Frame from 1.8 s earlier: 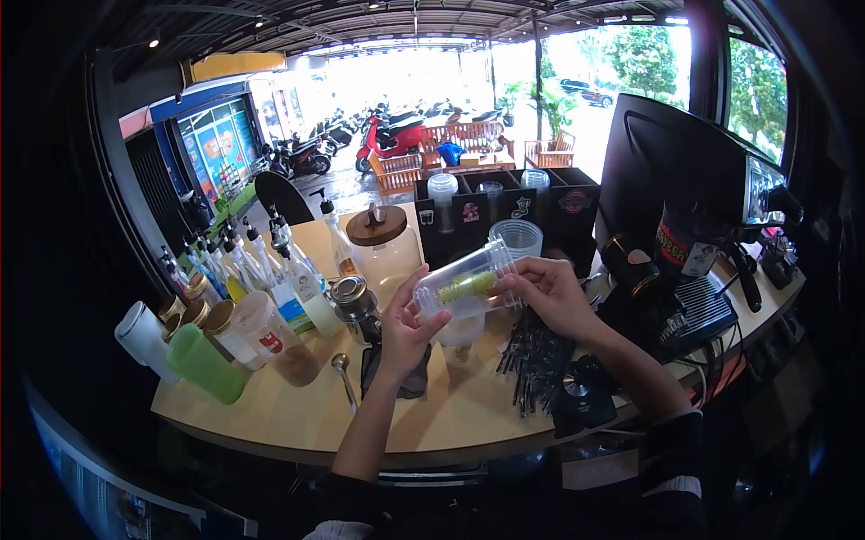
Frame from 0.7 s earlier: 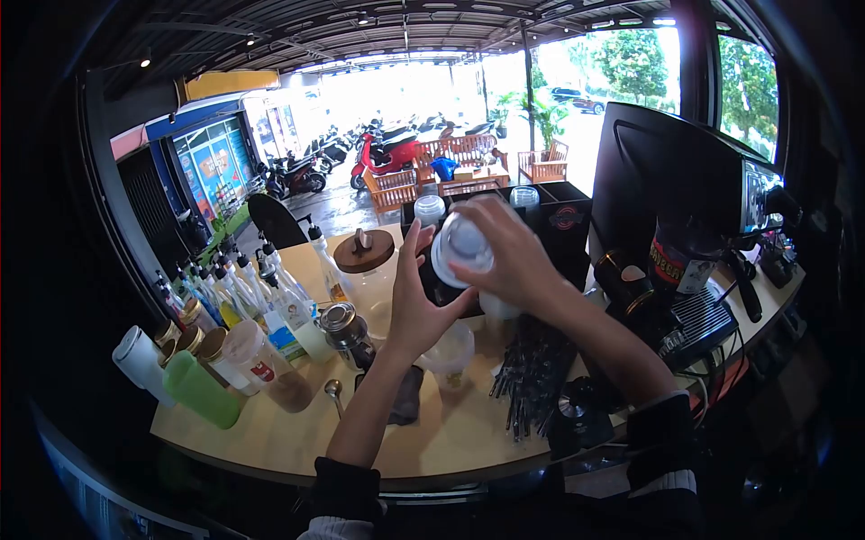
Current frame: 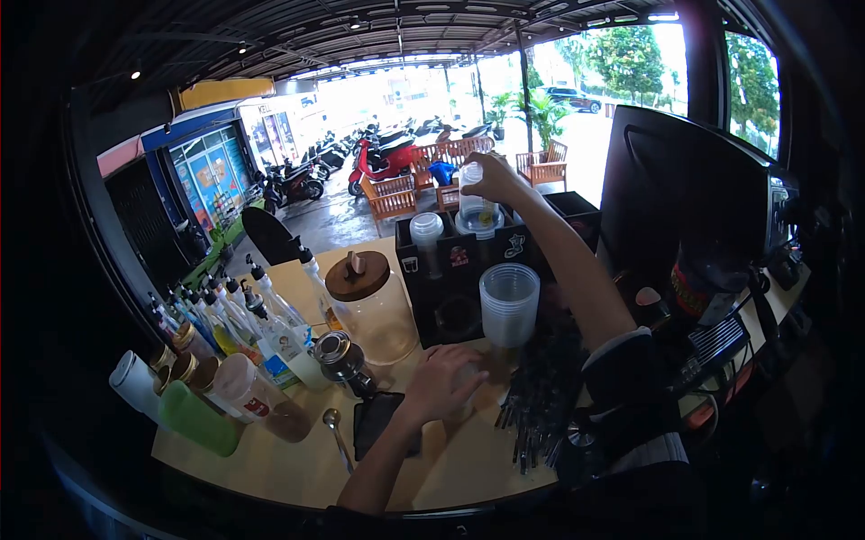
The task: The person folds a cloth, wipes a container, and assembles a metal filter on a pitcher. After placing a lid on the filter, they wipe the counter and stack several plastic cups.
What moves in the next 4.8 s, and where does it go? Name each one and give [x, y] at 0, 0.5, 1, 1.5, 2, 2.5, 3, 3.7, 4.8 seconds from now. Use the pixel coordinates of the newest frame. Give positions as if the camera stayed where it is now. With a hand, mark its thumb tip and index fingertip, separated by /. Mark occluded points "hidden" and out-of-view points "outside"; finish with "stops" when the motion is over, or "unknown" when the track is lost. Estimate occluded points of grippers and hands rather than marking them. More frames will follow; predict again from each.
clear plastic cups with yellow logo: [477, 200] [472, 220] [473, 226] stops
clear plastic cups with yellow logo: hidden hidden hidden hidden [439, 383] [443, 386] [446, 378] [453, 386] [459, 388]
left hand: [486, 373]/[478, 357] [485, 374]/[481, 357] [477, 367]/[481, 354] [422, 338]/[419, 309] [456, 415]/[414, 352] [463, 411]/[434, 354] [466, 412]/[441, 362] [445, 412]/[415, 351] [449, 406]/[419, 347]
right hand: [461, 188]/[464, 157] [462, 222]/[464, 196] [457, 220]/[471, 206] [442, 260]/[446, 249] [464, 403]/[458, 390] [464, 411]/[463, 396] [449, 399]/[453, 382] [511, 371]/[495, 361] [510, 384]/[497, 375]

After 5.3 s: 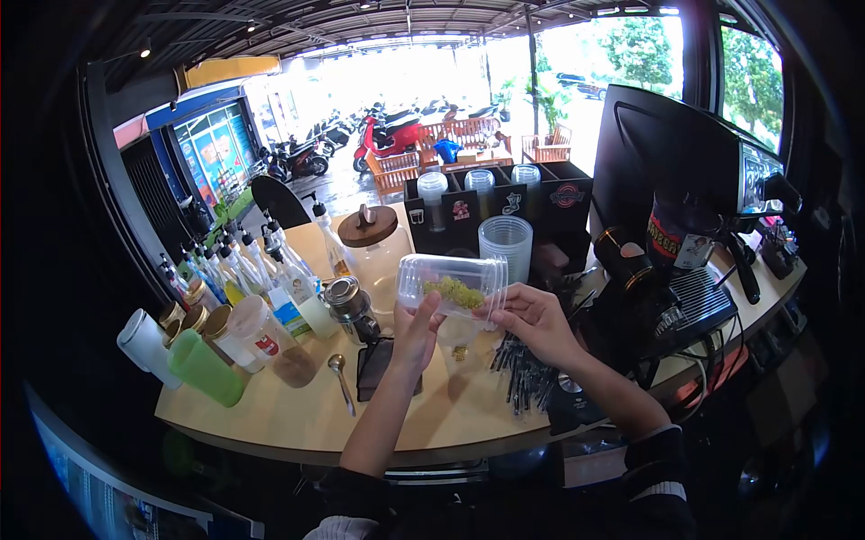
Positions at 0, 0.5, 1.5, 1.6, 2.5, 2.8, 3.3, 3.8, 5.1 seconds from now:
clear plastic cups with yellow logo: [453, 286] [456, 264] [480, 148] [479, 157] [475, 182] stops
clear plastic cups with yellow logo: [458, 336] [458, 336] [458, 336] [458, 336] [458, 336] [458, 336] [457, 326] [446, 309] [447, 318]
left hand: [433, 290]/[430, 269] [461, 266]/[429, 229] [482, 310]/[477, 297] [482, 310]/[478, 298] [485, 309]/[478, 297] [477, 303]/[477, 289] [408, 292]/[404, 277] [424, 335]/[402, 308] [425, 323]/[420, 300]
right hand: [493, 314]/[486, 299] [487, 264]/[493, 216] [471, 135]/[479, 105] [468, 144]/[473, 115] [465, 185]/[472, 159] [460, 173]/[472, 148] [452, 306]/[451, 292] [470, 316]/[466, 302] [488, 320]/[480, 317]

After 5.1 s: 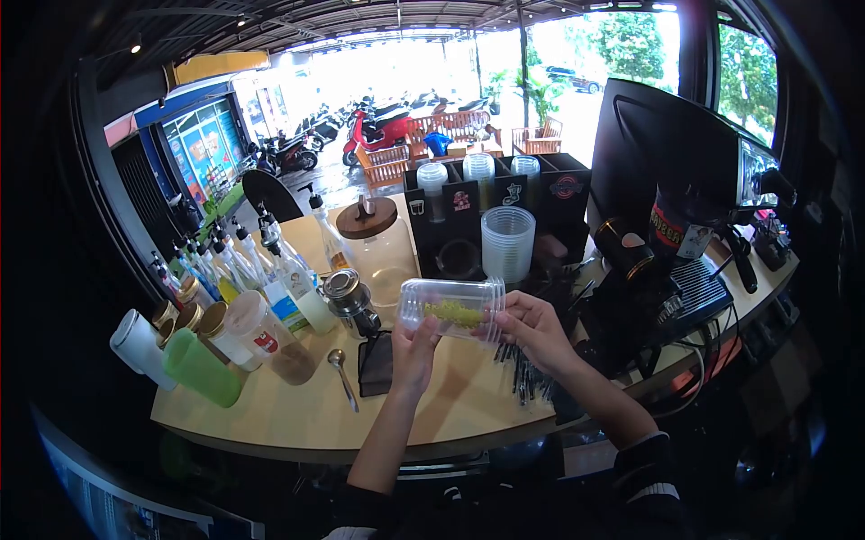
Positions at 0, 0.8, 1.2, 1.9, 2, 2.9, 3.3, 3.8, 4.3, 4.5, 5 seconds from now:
clear plastic cups with yellow logo: [453, 309] [502, 239] [529, 129] [524, 154] [523, 156] [523, 164] stops
tall stack of clear plastic cups: [507, 244] [507, 244] [507, 244] [507, 244] [507, 244] [507, 244] [504, 244] [440, 310] [434, 322] [434, 321] [439, 327]
clear plastic cups with yellow logo: hidden hidden hidden hidden hidden hidden hidden hidden [420, 296] [420, 294] [421, 267]
left hand: [433, 314]/[426, 291] [503, 279]/[467, 216] [489, 207]/[468, 172] [487, 202]/[470, 176] [487, 203]/[470, 176] [478, 213]/[461, 176] [446, 254]/[431, 216] [440, 311]/[408, 256] [436, 326]/[421, 273] stops
right hand: [498, 310]/[490, 306] [501, 245]/[512, 194] [524, 118]/[535, 88] [512, 151]/[517, 131] [512, 155]/[515, 136] [511, 158]/[521, 138] [496, 254]/[508, 234] [440, 318]/[440, 299] [434, 321]/[434, 313] [439, 323]/[434, 315] [435, 278]/[433, 261]

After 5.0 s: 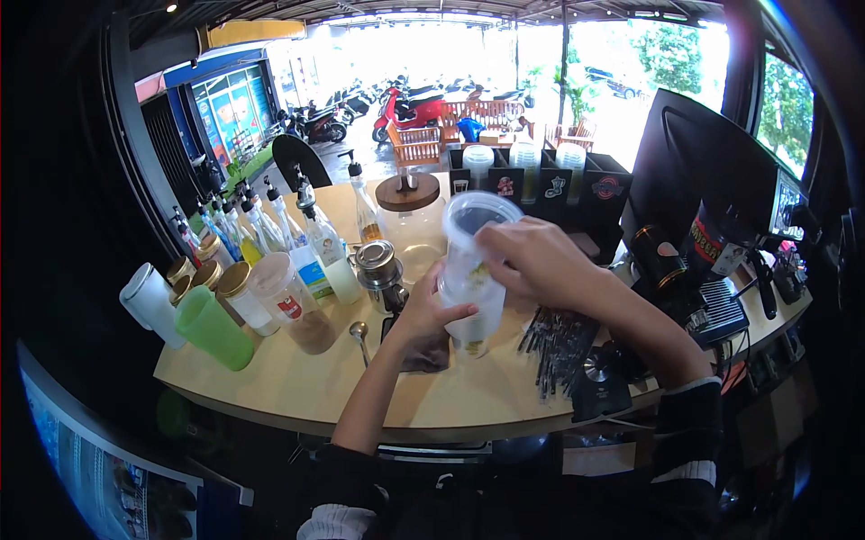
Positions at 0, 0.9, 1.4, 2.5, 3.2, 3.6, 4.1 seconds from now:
clear plastic cups with yellow logo: [477, 246] [492, 251] [511, 244] [550, 126] [530, 137] [528, 148] [525, 153]
left hand: [478, 310]/[460, 253] [476, 298]/[443, 222] [494, 287]/[458, 210] [515, 247]/[508, 225] [520, 269]/[510, 261] stops
right hand: [490, 258]/[489, 241] [550, 243]/[527, 223] [564, 244]/[545, 227] [544, 121]/[553, 85] [524, 119]/[524, 99] [518, 140]/[517, 122] [513, 157]/[518, 130]

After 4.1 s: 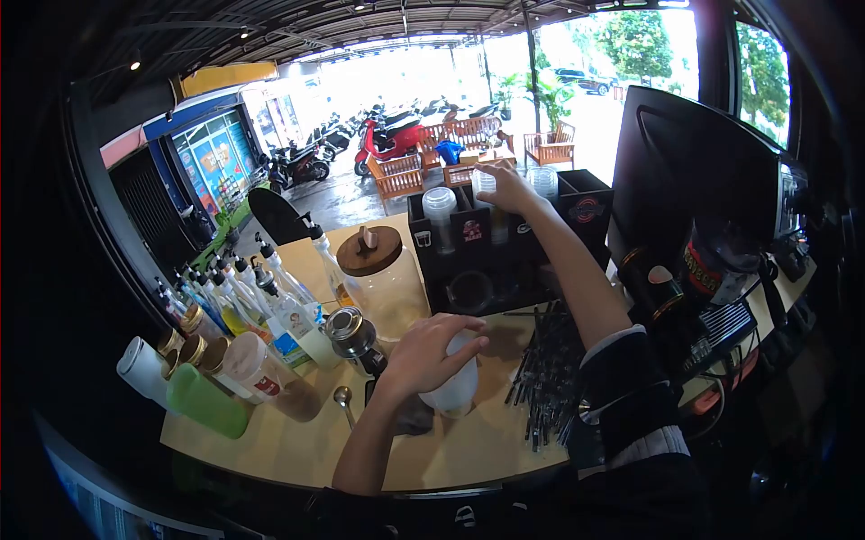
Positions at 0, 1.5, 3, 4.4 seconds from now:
clear plastic cups with yellow logo: hidden [430, 357] [460, 306] [540, 161]
left hand: [484, 338]/[476, 324] [448, 392]/[417, 328] [447, 338]/[404, 276] [516, 335]/[505, 319]
right hand: [476, 196]/[479, 163] [444, 397]/[441, 376] [514, 300]/[494, 288] [531, 142]/[535, 118]

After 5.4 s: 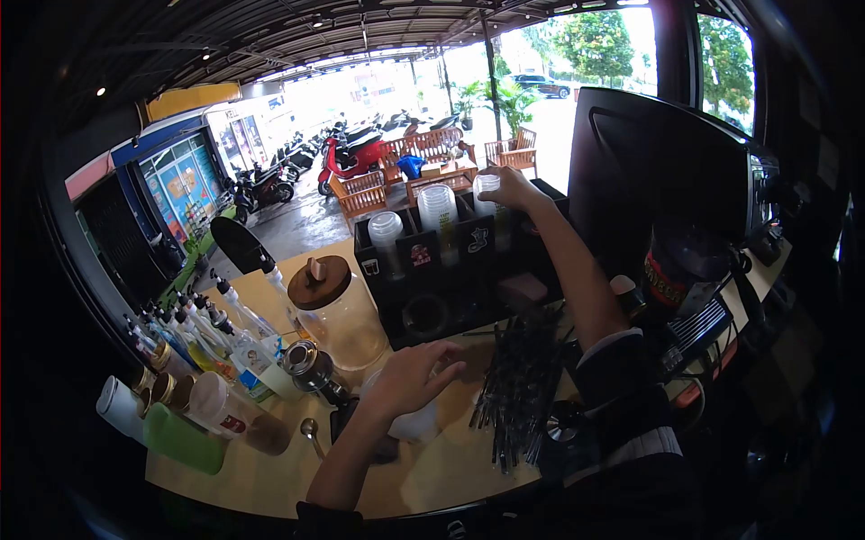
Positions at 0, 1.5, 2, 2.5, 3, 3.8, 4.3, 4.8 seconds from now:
tall stack of clear plastic cups: [409, 413] [411, 405] [429, 400] stops
clear plastic cups with yellow logo: hidden [399, 383] [412, 366] [412, 364] [420, 368] [431, 316] [429, 174] [430, 195]
left hand: [460, 365]/[457, 348] [424, 412]/[386, 345] [438, 401]/[413, 340] [412, 404]/[373, 338] [414, 398]/[379, 331] [462, 345]/[412, 267] [455, 377]/[447, 348] [453, 375]/[446, 348]
right hand: [478, 195]/[480, 169] [424, 416]/[417, 405] [419, 383]/[424, 368] [463, 360]/[450, 355] [479, 377]/[458, 362] [429, 346]/[409, 285] [414, 161]/[424, 121] [415, 197]/[419, 166]

